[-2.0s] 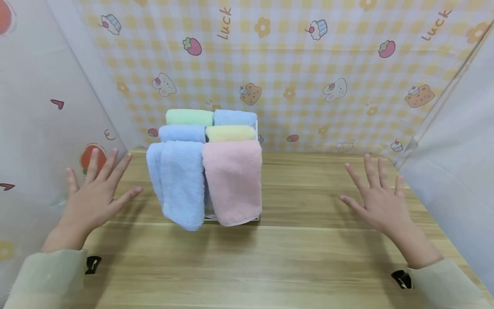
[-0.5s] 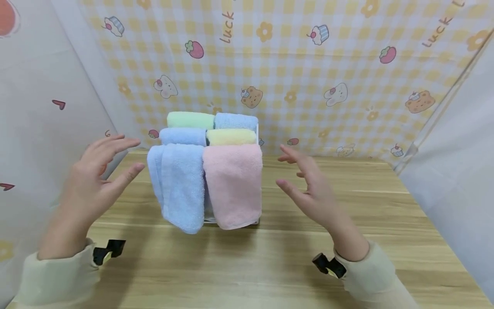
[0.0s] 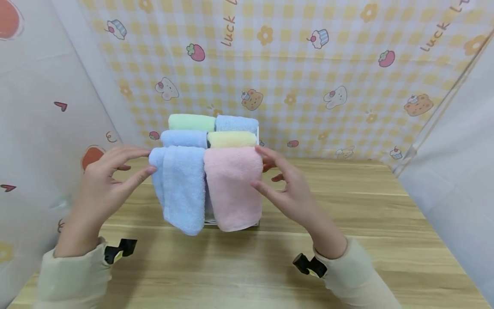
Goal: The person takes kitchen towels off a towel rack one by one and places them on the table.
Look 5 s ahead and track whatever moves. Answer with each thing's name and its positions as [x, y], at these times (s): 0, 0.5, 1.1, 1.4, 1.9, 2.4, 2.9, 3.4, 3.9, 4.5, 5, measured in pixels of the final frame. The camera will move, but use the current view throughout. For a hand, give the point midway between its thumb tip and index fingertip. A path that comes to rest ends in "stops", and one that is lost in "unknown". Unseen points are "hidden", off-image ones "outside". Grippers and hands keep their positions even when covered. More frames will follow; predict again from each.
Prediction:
pink towel: [235, 186] [236, 185] [240, 183] [239, 180] [239, 183] [243, 182] [236, 171] [240, 159] [256, 141] [270, 130] [297, 123]
right hand: [251, 166] [245, 159] [251, 155] [248, 154] [238, 155] [237, 156] [239, 144] [249, 132] [276, 116] [296, 110] [326, 106]

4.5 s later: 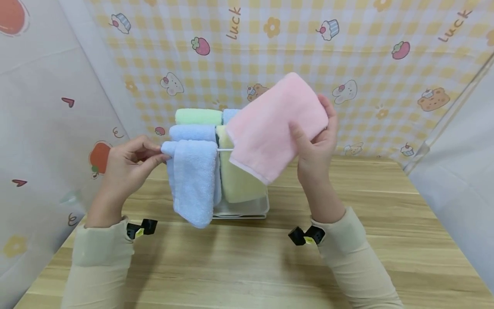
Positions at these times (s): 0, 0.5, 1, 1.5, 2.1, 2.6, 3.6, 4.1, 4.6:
pink towel: [276, 127] [303, 122] [322, 135] [312, 164] [296, 170] [291, 170] stops
right hand: [303, 106] [335, 102] [347, 106] [319, 133] [297, 155] [291, 156] [288, 157] [295, 158] [307, 154]

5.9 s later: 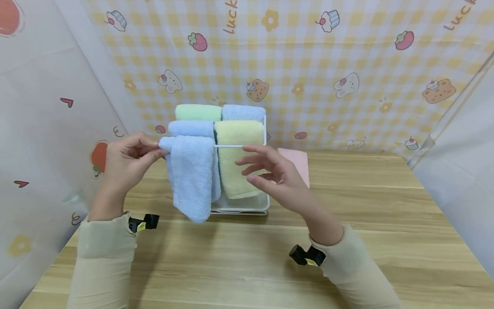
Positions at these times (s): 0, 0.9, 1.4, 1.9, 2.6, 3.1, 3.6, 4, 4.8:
light blue towel: [191, 176] [191, 176] [190, 175] [194, 175] [209, 175] [225, 168] [237, 166] [240, 164] [258, 135]
right hand: [242, 164] [202, 152] [187, 150] [192, 151] [213, 151] [232, 145] [249, 141] [252, 138] [285, 115]

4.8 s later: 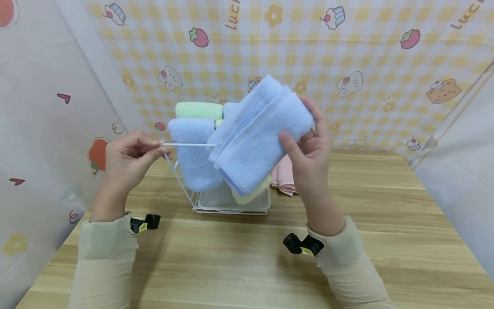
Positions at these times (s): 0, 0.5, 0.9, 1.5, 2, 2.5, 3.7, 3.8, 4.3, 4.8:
light blue towel: [261, 135] [289, 122] [309, 122] [334, 129] [349, 151] [345, 174] [335, 178] [334, 179] [337, 179] [339, 180]
right hand: [289, 115] [325, 105] [346, 105] [371, 113] [371, 130] [353, 145] [329, 149] [330, 150] [332, 153] [338, 157]

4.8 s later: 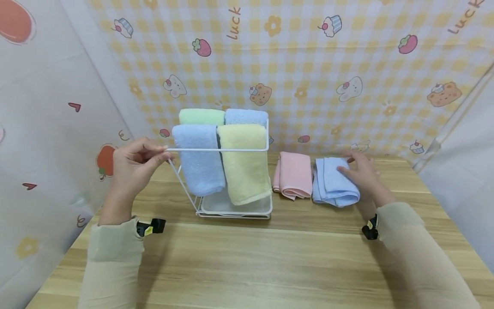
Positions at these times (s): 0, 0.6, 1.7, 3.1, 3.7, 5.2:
yellow towel: [245, 163] [245, 163] [245, 163] [246, 163] [243, 157] [259, 121]
right hand: [339, 160] [332, 146] [259, 120] [240, 132] [239, 125] [285, 89]

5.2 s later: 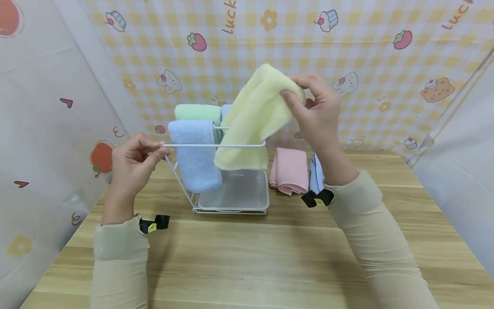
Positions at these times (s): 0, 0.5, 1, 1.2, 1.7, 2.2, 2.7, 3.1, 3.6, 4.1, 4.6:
yellow towel: [255, 116] [269, 105] [292, 95] [299, 96] [320, 109] [347, 137] [383, 162] [381, 174] [370, 176] [367, 176] [366, 179]
right hand: [282, 84] [306, 77] [334, 76] [342, 77] [360, 86] [376, 108] [398, 125] [387, 141] [367, 142] [362, 145] [360, 151]

